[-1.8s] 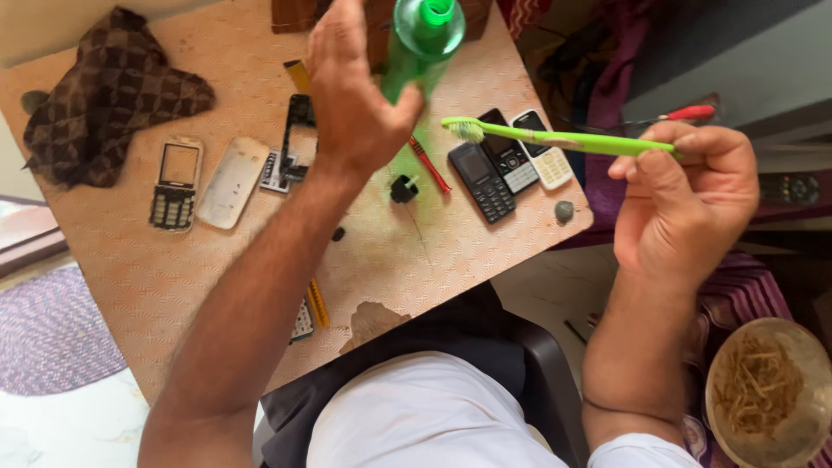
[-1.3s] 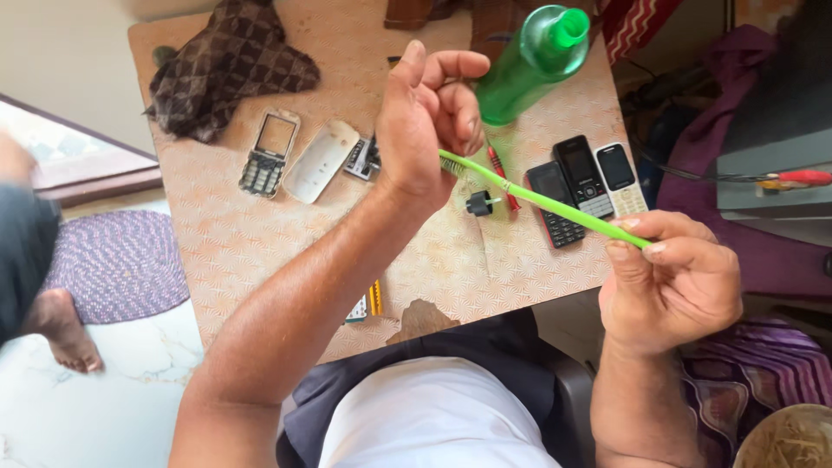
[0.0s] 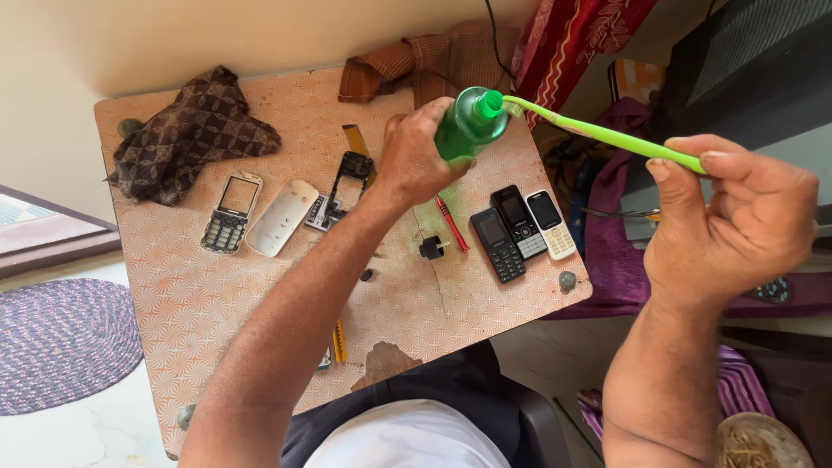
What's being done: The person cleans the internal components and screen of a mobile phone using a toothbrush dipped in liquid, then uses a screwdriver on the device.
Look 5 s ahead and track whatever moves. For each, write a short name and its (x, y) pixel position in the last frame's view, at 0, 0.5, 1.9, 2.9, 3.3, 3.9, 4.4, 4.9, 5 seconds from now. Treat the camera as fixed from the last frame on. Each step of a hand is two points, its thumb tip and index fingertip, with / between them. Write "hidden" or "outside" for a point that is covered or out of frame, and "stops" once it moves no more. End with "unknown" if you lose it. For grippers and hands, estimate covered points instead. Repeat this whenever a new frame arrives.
green toothbrush: (603, 134) (548, 173) (567, 201) (594, 161) (543, 224) (401, 300) (387, 303) (423, 299) (425, 294)
green plastic bottle: (465, 127) (481, 153) (485, 171) (442, 122) (452, 147) stops
phone circuit board with screen: (325, 359) (325, 359) (325, 359) (325, 359) (325, 359) (325, 359) (302, 320) (274, 352) (274, 352)
left hand: (473, 169)/(458, 109) (466, 175)/(467, 86) (470, 196)/(459, 119) (448, 154)/(408, 72) (402, 160)/(387, 92) (304, 312)/(287, 292) (336, 317)/(305, 301) (309, 298)/(302, 279) (309, 298)/(327, 280)
right hand: (659, 162)/(715, 167) (599, 176)/(635, 169) (634, 214)/(650, 214) (688, 190)/(707, 196) (632, 239)/(647, 236) (453, 307)/(478, 301) (444, 321)/(439, 319) (479, 314)/(485, 306) (483, 314)/(484, 300)

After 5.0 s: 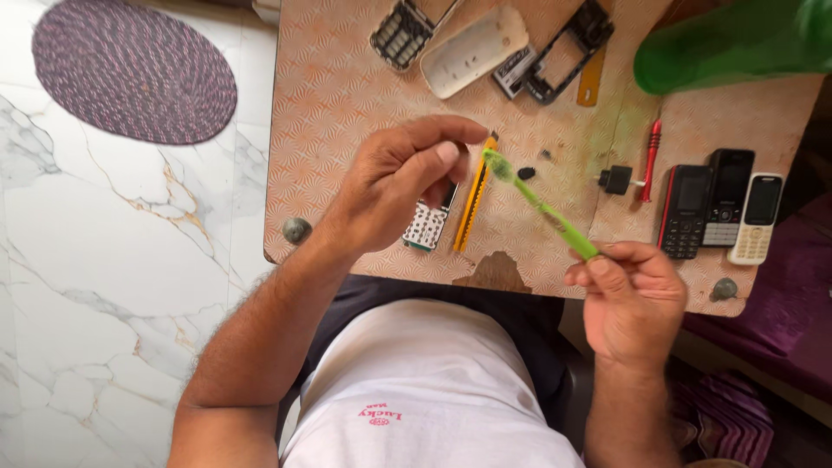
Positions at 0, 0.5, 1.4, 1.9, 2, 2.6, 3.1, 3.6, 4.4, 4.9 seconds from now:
green toothbrush: (545, 209) (528, 222) (581, 212) (598, 204) (601, 201) (543, 209) (504, 206) (532, 198) (507, 204) (506, 201)
phone circuit board with screen: (430, 216) (430, 216) (430, 216) (432, 167) (433, 163) (416, 196) (418, 198) (404, 188) (422, 198) (430, 196)
left hand: (453, 153)/(477, 141) (471, 160)/(489, 164) (443, 179)/(405, 126) (442, 183)/(419, 158) (438, 187)/(421, 168) (428, 166)/(456, 167) (451, 214)/(474, 166) (415, 176)/(470, 161) (443, 210)/(470, 172) (444, 210)/(472, 175)
right hand: (601, 264)/(611, 251) (579, 268)/(581, 251) (594, 271)/(593, 239) (576, 267)/(574, 236) (572, 270)/(574, 234) (557, 249)/(554, 225) (542, 232)/(542, 214) (563, 229)/(573, 208) (543, 226)/(546, 213) (547, 223)/(548, 211)

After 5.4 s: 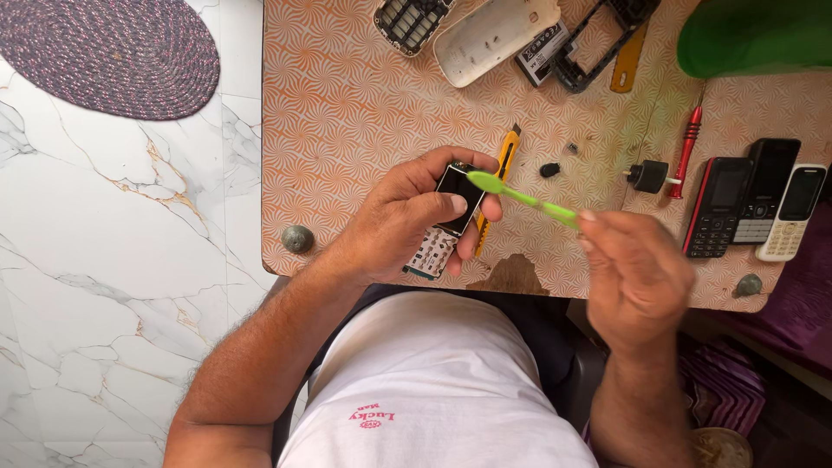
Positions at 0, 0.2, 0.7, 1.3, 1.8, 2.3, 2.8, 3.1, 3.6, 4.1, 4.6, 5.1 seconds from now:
green toothbrush: (536, 203) (553, 200) (538, 203) (536, 197) (537, 197) (538, 196) (542, 201) (524, 195) (526, 192) (518, 193) (553, 203) (555, 211)
right hand: (581, 233)/(586, 223) (591, 224)/(595, 211) (598, 229)/(598, 222) (589, 228)/(594, 215) (588, 228)/(593, 214) (591, 224)/(593, 209) (590, 222)/(591, 208) (582, 225)/(583, 212) (574, 218)/(577, 204) (567, 223)/(571, 205) (600, 234)/(603, 220) (600, 237)/(602, 225)

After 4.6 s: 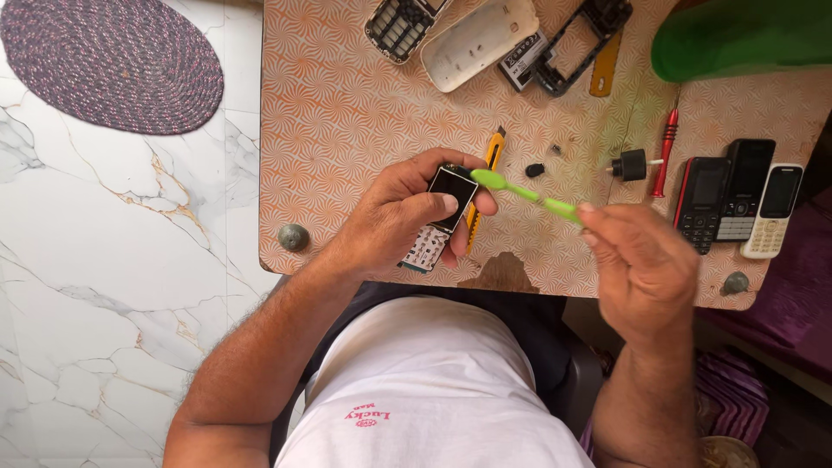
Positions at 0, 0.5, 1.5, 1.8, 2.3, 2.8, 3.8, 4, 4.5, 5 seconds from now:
green toothbrush: (539, 199) (541, 206) (526, 193) (541, 197) (551, 209) (557, 206) (556, 209) (554, 206) (542, 205) (525, 195)
phone circuit board with screen: (439, 218) (440, 220) (438, 219) (441, 222) (457, 231) (455, 231) (444, 232) (444, 231) (444, 225) (450, 223)
left hand: (449, 204)/(481, 167) (447, 207)/(482, 165) (450, 208)/(482, 175) (450, 207)/(483, 168) (463, 227)/(500, 165) (462, 229)/(496, 153) (453, 218)/(495, 176) (452, 216)/(491, 179) stops
right hand: (585, 227)/(587, 213) (585, 230)/(586, 218) (577, 226)/(581, 209) (586, 221)/(584, 208) (595, 239)/(595, 223) (602, 235)/(603, 218) (595, 231)/(600, 222) (595, 229)/(598, 217) (579, 230)/(583, 221) (584, 222)/(577, 214)

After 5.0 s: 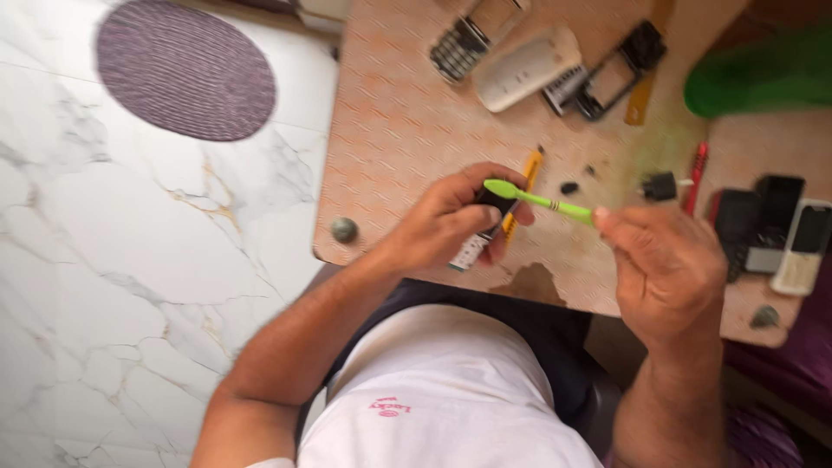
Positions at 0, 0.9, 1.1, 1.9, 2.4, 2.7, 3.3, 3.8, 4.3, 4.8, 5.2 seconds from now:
green toothbrush: (554, 204) (555, 219) (556, 217) (555, 219) (571, 198) (566, 196) (571, 211) (612, 220) (571, 219) (564, 207) (567, 210)
phone circuit board with screen: (482, 226) (478, 244) (477, 242) (484, 240) (482, 229) (480, 231) stops
left hand: (490, 218)/(520, 185) (487, 235)/(517, 210) (484, 236)/(517, 211) (492, 237)/(521, 212) (487, 227)/(520, 194) (476, 237)/(521, 192) (477, 236)/(517, 193) (468, 236)/(522, 194) (472, 231)/(519, 189) stops
right hand: (608, 232)/(603, 223) (613, 247)/(607, 230) (612, 250)/(606, 228) (611, 240)/(601, 225) (604, 222)/(606, 210) (604, 222)/(607, 213) (608, 230)/(611, 222) (652, 244)/(662, 239) (618, 244)/(626, 237) (610, 224)/(615, 214) (608, 228)/(613, 221)

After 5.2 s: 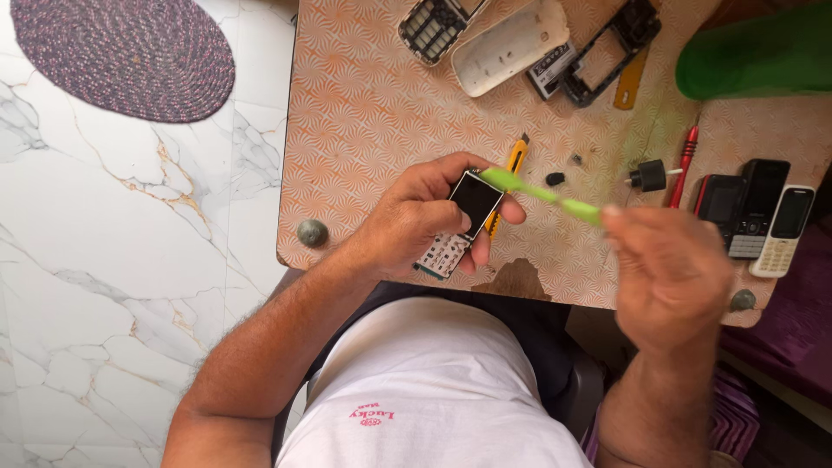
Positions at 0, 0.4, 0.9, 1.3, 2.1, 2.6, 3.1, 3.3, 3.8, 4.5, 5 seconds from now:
green toothbrush: (559, 200) (563, 206) (549, 221) (549, 223) (493, 263) (496, 251) (485, 241) (494, 245) (503, 240) (512, 248) (491, 230)
phone circuit board with screen: (460, 224) (457, 225) (460, 217) (457, 216) (452, 204) (448, 201) (442, 199) (449, 201) (451, 197) (460, 169) (458, 164)
left hand: (459, 223)/(504, 179) (460, 221)/(504, 176) (440, 153)/(505, 168) (432, 140)/(507, 159) (454, 158)/(494, 141) (448, 148)/(490, 139) (409, 121)/(489, 135) (408, 125)/(490, 139) (416, 132)/(492, 126) (421, 89)/(506, 88) (403, 74)/(499, 90)
right hand: (602, 220)/(608, 213) (601, 230)/(607, 221) (604, 236)/(607, 229) (590, 251)/(587, 241) (555, 272)/(545, 265) (546, 270)/(540, 260) (532, 270)/(530, 260) (531, 273)/(532, 262) (533, 269)/(535, 263) (549, 277)/(553, 266) (544, 262)/(546, 249)

